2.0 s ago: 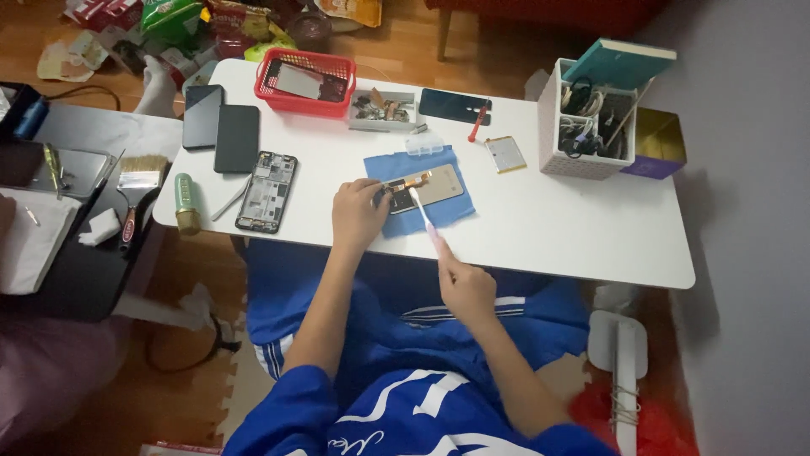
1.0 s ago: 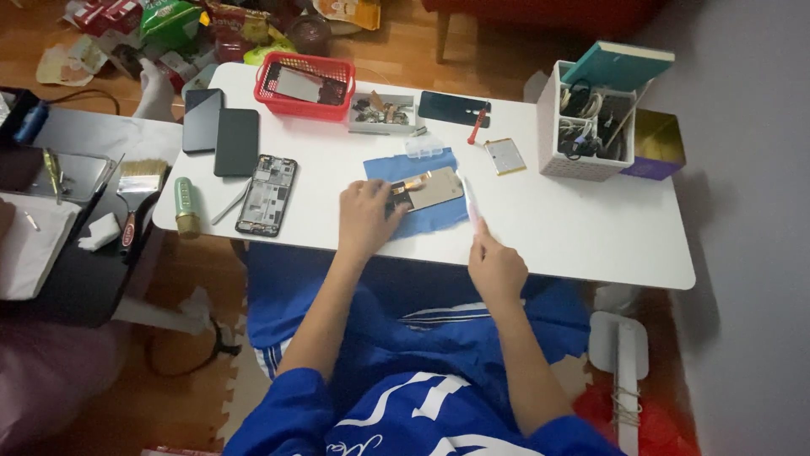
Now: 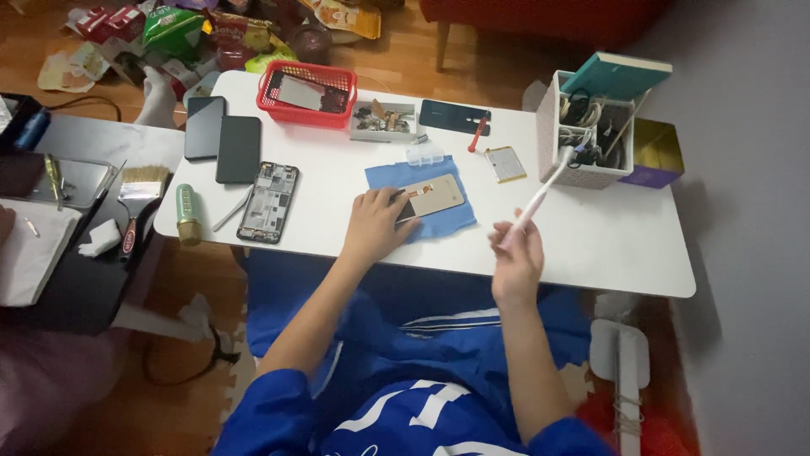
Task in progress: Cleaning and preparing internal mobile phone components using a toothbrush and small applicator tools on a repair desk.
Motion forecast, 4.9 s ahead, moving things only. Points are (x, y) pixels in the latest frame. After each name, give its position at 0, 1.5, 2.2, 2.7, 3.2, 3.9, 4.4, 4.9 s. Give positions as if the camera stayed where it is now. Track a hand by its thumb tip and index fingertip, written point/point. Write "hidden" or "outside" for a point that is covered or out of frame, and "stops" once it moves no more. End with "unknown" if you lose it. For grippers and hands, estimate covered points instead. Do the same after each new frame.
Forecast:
pink and white toothbrush: (534, 203) (409, 175) (399, 180) (400, 175) (406, 172) (414, 169) (427, 165) (432, 160)
left hand: (417, 221)/(408, 196) (392, 206)/(393, 201) stops
right hand: (516, 228)/(518, 211) (387, 189)/(399, 185) (394, 191)/(399, 182) (398, 189)/(402, 175) (403, 189)/(407, 178) (410, 184)/(415, 172) (418, 182)/(425, 181) (424, 180)/(430, 172)

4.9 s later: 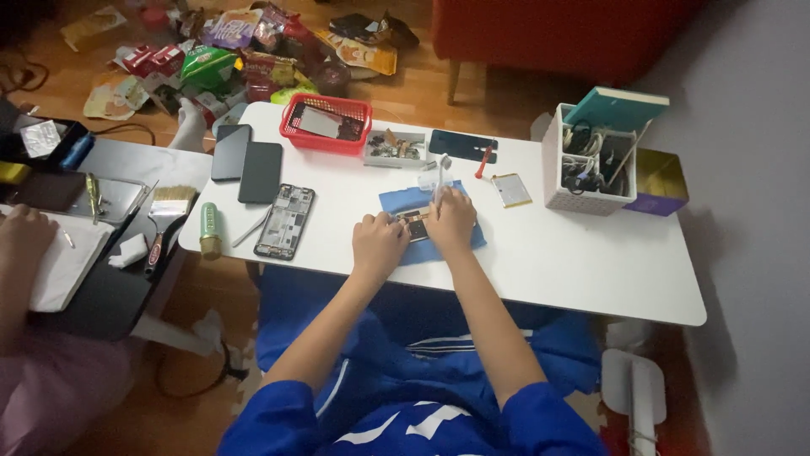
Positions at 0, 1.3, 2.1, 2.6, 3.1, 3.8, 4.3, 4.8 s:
pink and white toothbrush: (440, 186) (464, 182) (464, 184) (468, 184) (472, 186) (496, 187) stops
right hand: (433, 204)/(438, 197) (443, 201)/(447, 196) (447, 197)/(449, 195) (451, 199)/(451, 195) (454, 199)/(454, 195) (468, 195)/(470, 188) (471, 194)/(475, 182) (469, 197)/(475, 180)

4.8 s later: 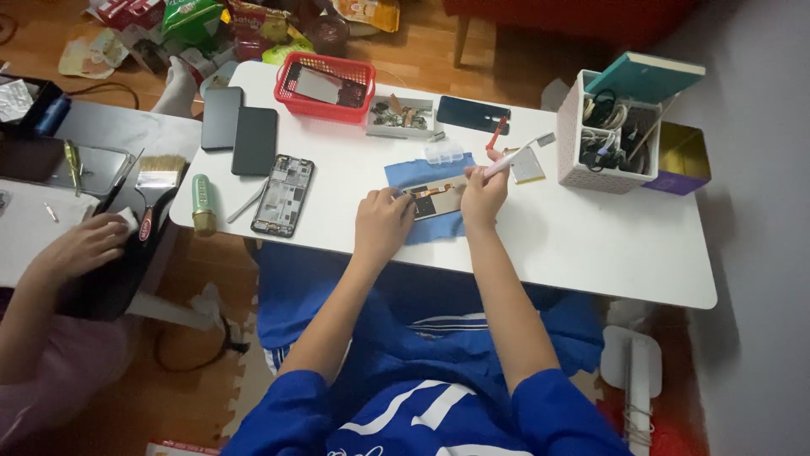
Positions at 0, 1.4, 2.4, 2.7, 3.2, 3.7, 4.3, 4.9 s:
pink and white toothbrush: (508, 161) (487, 158) (474, 157) (461, 173) (453, 182) (461, 185) (464, 188) (464, 193)
left hand: (411, 204)/(409, 198) (411, 204)/(408, 197) (411, 204)/(408, 194) (412, 204)/(409, 194) (438, 231)/(424, 188) (441, 226)/(425, 184) (438, 224)/(423, 185) (430, 222)/(419, 188)
right hand: (480, 171)/(487, 153) (466, 170)/(466, 160) (458, 171)/(456, 163) (453, 172)/(450, 165) (439, 204)/(453, 182) (488, 206)/(478, 205) (490, 206)/(478, 204) (478, 207)/(476, 206)

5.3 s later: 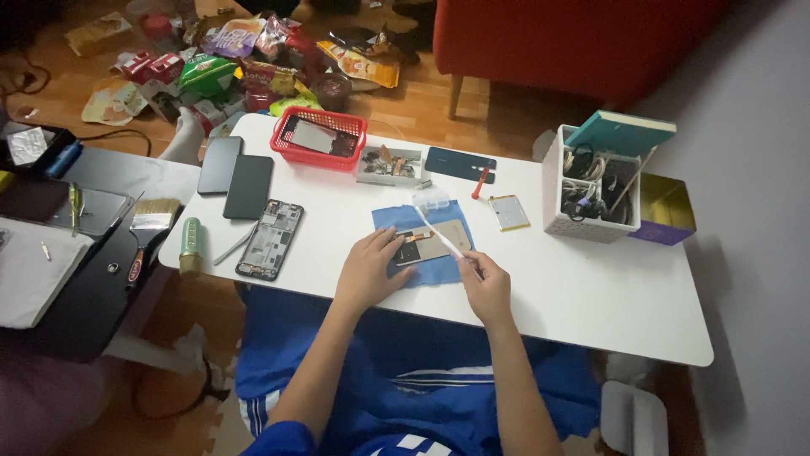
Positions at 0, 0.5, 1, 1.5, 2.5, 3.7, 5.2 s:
pink and white toothbrush: (447, 243) (448, 245) (447, 244) (430, 263) (424, 266) (469, 260) (464, 283)
left hand: (411, 272)/(403, 238) (410, 270)/(406, 237) (410, 270)/(404, 235) (412, 266)/(400, 237) (388, 250)/(388, 231) (394, 252)/(389, 243) (399, 264)/(393, 242)
right hand: (461, 259)/(460, 256) (460, 260)/(458, 257) (459, 261)/(458, 258) (443, 270)/(443, 265) (443, 277)/(435, 273) (482, 279)/(483, 269) (485, 296)/(484, 288)

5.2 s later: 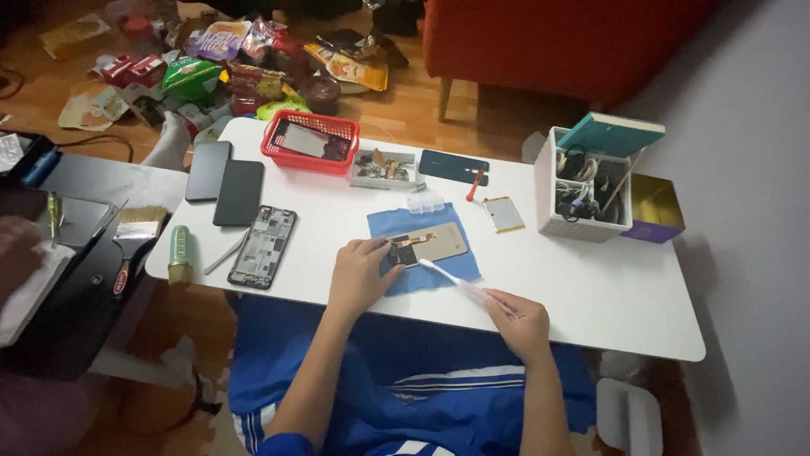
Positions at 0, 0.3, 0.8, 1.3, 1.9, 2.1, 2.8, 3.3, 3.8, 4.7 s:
pink and white toothbrush: (463, 285) (466, 282) (464, 281) (467, 277) (468, 274) (468, 280) (475, 275) (476, 272) (449, 275) (442, 278)
right hand: (484, 298)/(483, 290) (485, 297)/(484, 291) (485, 292)/(483, 287) (486, 292)/(485, 285) (489, 291)/(486, 284) (489, 292)/(487, 287) (494, 291)/(492, 282) (492, 292)/(491, 282) (461, 296)/(462, 295) (454, 300)/(454, 315)

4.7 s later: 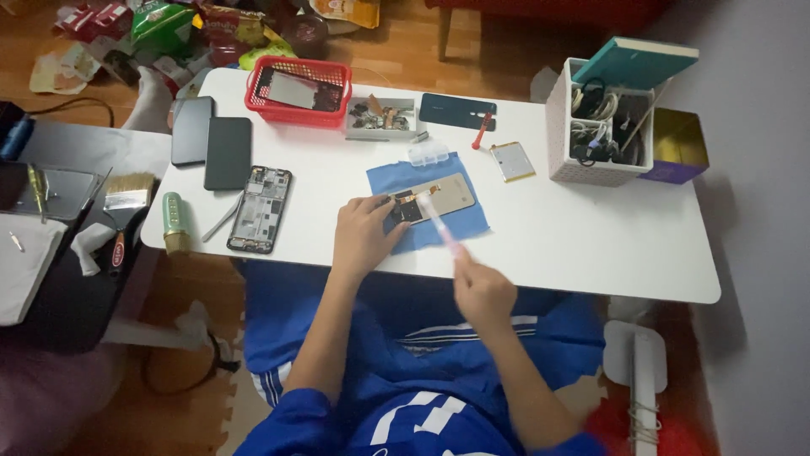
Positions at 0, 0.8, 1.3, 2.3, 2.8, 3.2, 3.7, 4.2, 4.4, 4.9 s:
pink and white toothbrush: (445, 234) (476, 239) (475, 222) (434, 226) (430, 232) (424, 243) (442, 229) (451, 226) (506, 204) (429, 163)
left hand: (402, 225)/(394, 204) (401, 226)/(393, 200) (403, 227)/(394, 200) (403, 226)/(388, 189) (405, 227)/(384, 186) (404, 226)/(384, 185) (403, 227)/(385, 188) (417, 236)/(410, 204) (421, 236)/(411, 204) (402, 220)/(396, 203)
right hand: (459, 257)/(459, 271) (486, 268)/(487, 264) (484, 241)/(480, 248) (448, 251)/(449, 243) (443, 261)/(442, 253) (434, 266)/(436, 267) (455, 258)/(457, 249) (459, 254)/(461, 244) (506, 231)/(494, 213) (410, 188)/(417, 172)

